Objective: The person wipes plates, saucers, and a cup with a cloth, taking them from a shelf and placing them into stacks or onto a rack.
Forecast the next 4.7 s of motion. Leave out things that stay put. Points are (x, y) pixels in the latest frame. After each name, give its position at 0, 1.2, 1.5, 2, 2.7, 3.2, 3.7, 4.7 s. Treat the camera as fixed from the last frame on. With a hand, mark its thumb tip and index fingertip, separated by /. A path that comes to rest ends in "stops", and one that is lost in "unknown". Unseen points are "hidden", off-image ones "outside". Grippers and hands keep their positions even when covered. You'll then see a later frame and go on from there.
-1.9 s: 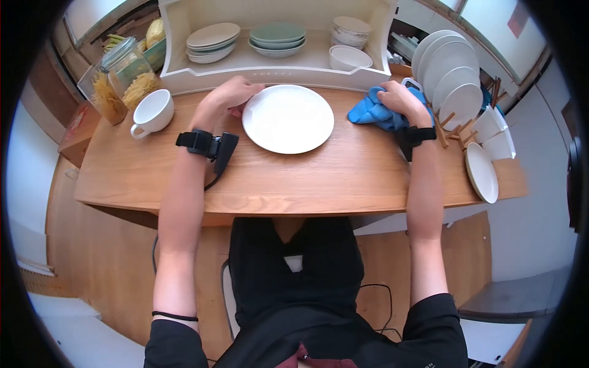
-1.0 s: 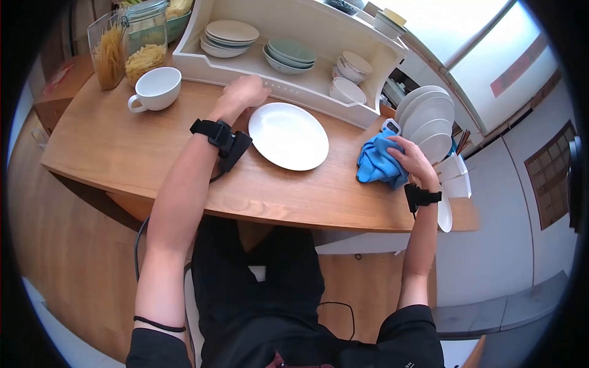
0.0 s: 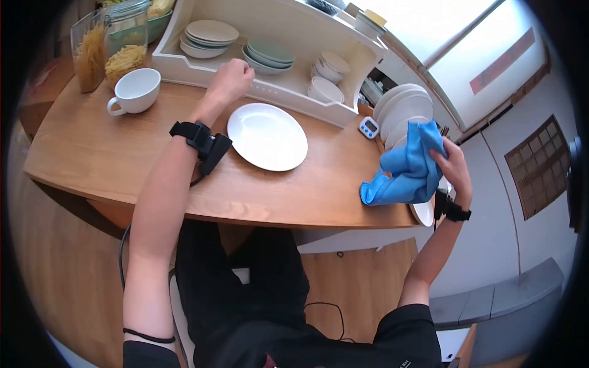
blue cloth: (409, 170) (369, 174) (369, 174) (369, 174) (369, 174) (351, 159) (343, 115) (327, 127)
white plate: hidden (409, 149) (410, 150) (428, 137) (303, 83) (287, 97) (295, 95) (296, 105)
left hand: (251, 70)/(246, 79) (258, 53)/(256, 79) (258, 54)/(258, 81) (257, 56)/(260, 81) (286, 55)/(294, 67) (275, 72)/(276, 77) (278, 63)/(281, 74) (280, 56)/(291, 72)
right hand: (430, 152)/(429, 145) (422, 139)/(416, 129) (419, 140)/(417, 135) (446, 130)/(446, 128) (341, 77)/(338, 79) (338, 132)/(342, 122) (345, 63)/(348, 54) (313, 74)/(310, 64)

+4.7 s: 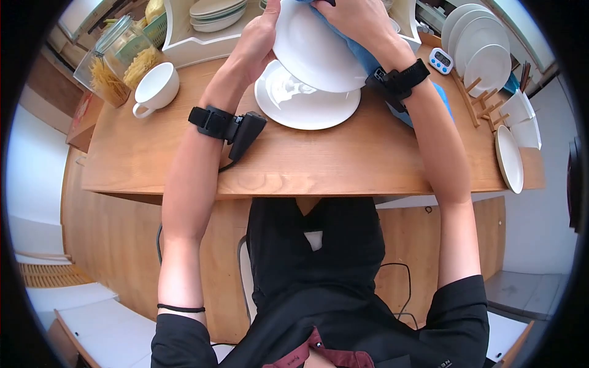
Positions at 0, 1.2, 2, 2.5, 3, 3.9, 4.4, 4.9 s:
blue cloth: (368, 63) (377, 63) (375, 74) (384, 60) (384, 65) (402, 72) (393, 81) (387, 83)
white plate: (320, 44) (316, 33) (279, 5) (301, 10) (308, 18) (337, 16) (320, 34) (311, 38)
left hand: outside/(305, 9) outside/(285, 8) outside outside outside (281, 4)/(297, 5) (285, 5)/(294, 6) (284, 7)/(290, 11)
right hand: (324, 1)/outside (348, 8)/outside (331, 19)/(322, 3) outside outside outside (346, 8)/(325, 1) (346, 19)/(323, 12)

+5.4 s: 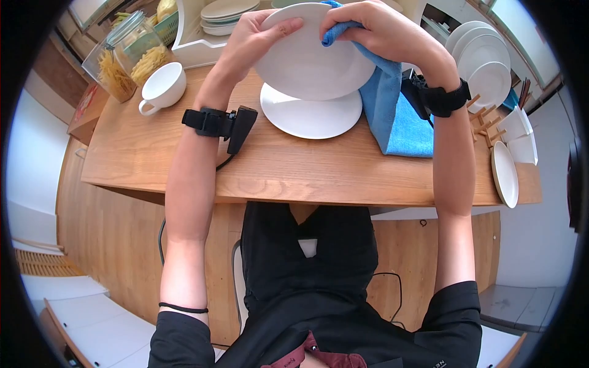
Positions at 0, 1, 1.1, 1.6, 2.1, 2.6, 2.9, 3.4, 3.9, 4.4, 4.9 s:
blue cloth: (387, 99) (359, 81) (370, 83) (423, 73) (435, 78) (435, 79) (432, 80) (437, 76) (467, 106) (531, 162) (451, 132)
white plate: (315, 52) (275, 13) (288, 15) (308, 53) (313, 86) (312, 92) (309, 95) stops
left hand: (301, 26)/(301, 24) (229, 0)/outside (235, 1)/outside (275, 21)/(283, 27) (300, 47)/(299, 54) (298, 56)/(287, 64) (295, 66)/(276, 72) (293, 70)/(272, 83) (289, 72)/(266, 85) stops
right hand: (350, 37)/(327, 33) (321, 2)/outside (330, 4)/outside outside (458, 4)/outside (454, 5)/outside (450, 5)/(443, 0) outside (500, 38)/(489, 26) unknown

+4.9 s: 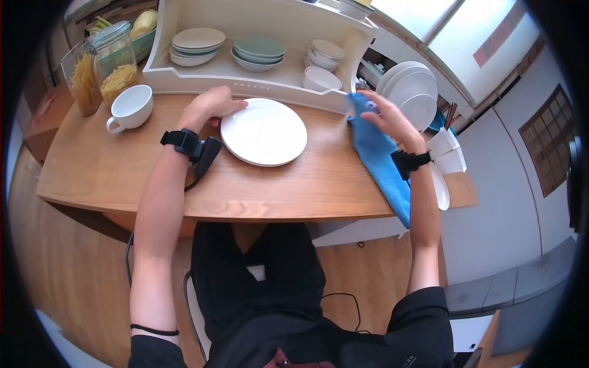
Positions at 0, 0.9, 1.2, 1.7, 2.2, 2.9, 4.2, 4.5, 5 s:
white plate: (262, 165) (263, 166) (234, 153) (214, 141) (208, 142) (189, 141) (164, 141) stops
white plate: (264, 131) (263, 132) (231, 120) (208, 114) (200, 114) (179, 114) (159, 114) stops
white plate: (417, 113) (411, 118) (410, 117) (412, 118) (410, 118) (408, 118) (413, 122) (413, 123) (423, 86)
left hand: (246, 105)/(223, 117) (244, 116)/(223, 119) (212, 110)/(196, 111) (211, 107)/(194, 96) (230, 143)/(235, 106) (213, 137)/(212, 101) (246, 123)/(251, 84) (298, 94)/(298, 91) (273, 81)/(280, 88)
right hand: (368, 110)/(363, 94) (416, 110)/(413, 96) (415, 109)/(412, 97) (415, 108)/(413, 96) (415, 106)/(413, 96) (416, 107)/(414, 96) (418, 111)/(417, 101) (422, 112)/(424, 106) (440, 84)/(440, 82)

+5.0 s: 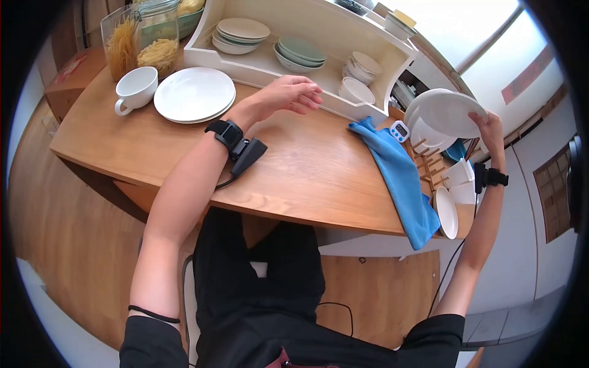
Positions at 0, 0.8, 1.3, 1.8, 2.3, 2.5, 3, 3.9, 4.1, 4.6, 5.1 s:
blue cloth: (399, 179) (399, 179) (399, 179) (378, 117) (358, 124) (360, 129) (358, 134) (366, 127) (365, 127) (371, 134) (353, 133)
white plate: (453, 115) (331, 105) (324, 99) (325, 101) (324, 108) (328, 108) (330, 106) (329, 105) (329, 104) (332, 106) (338, 106)
left hand: (316, 85)/(320, 92) (329, 73)/(337, 77) (322, 72)/(325, 73) (323, 71)/(324, 73) (328, 78)/(328, 76) (331, 81)/(329, 79) (333, 81)/(331, 79) (302, 54)/(305, 74) (305, 53)/(312, 71) (300, 54)/(306, 72) (328, 66)/(313, 91)
right hand: (469, 115)/(469, 113) (359, 102)/(358, 100) (375, 125)/(375, 117) (389, 65)/(391, 63) (344, 68)/(343, 58) (353, 68)/(356, 65) (374, 87)/(376, 83) (308, 116)/(315, 96) (306, 127)/(306, 111) (323, 99)/(327, 87) (366, 87)/(374, 80)

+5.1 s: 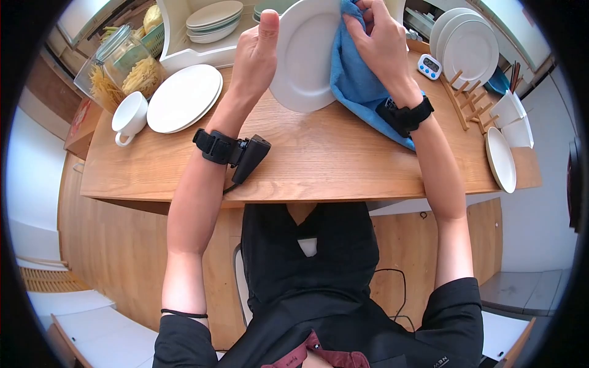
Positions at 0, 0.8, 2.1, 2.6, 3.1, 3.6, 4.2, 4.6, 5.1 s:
blue cloth: (361, 81) (370, 82) (350, 82) (344, 95) (369, 93) (346, 76) (337, 117) (366, 112) (386, 78)
white plate: (318, 55) (313, 53) (304, 57) (303, 51) (305, 54) (304, 58) (304, 52) (307, 54) (310, 60)
left hand: (271, 13)/(286, 48) (265, 15)/(277, 44) (283, 17)/(294, 39) (270, 14)/(280, 42) (273, 14)/(287, 39) (286, 19)/(297, 37) (267, 16)/(284, 45) (289, 19)/(294, 30) (293, 27)/(296, 25)
right hand: (353, 20)/(360, 9) (290, 72)/(287, 49) (334, 23)/(345, 13) (292, 86)/(289, 70) (351, 68)/(350, 58) (346, 10)/outside (291, 81)/(285, 64) (337, 96)/(328, 85) (376, 10)/(375, 3)

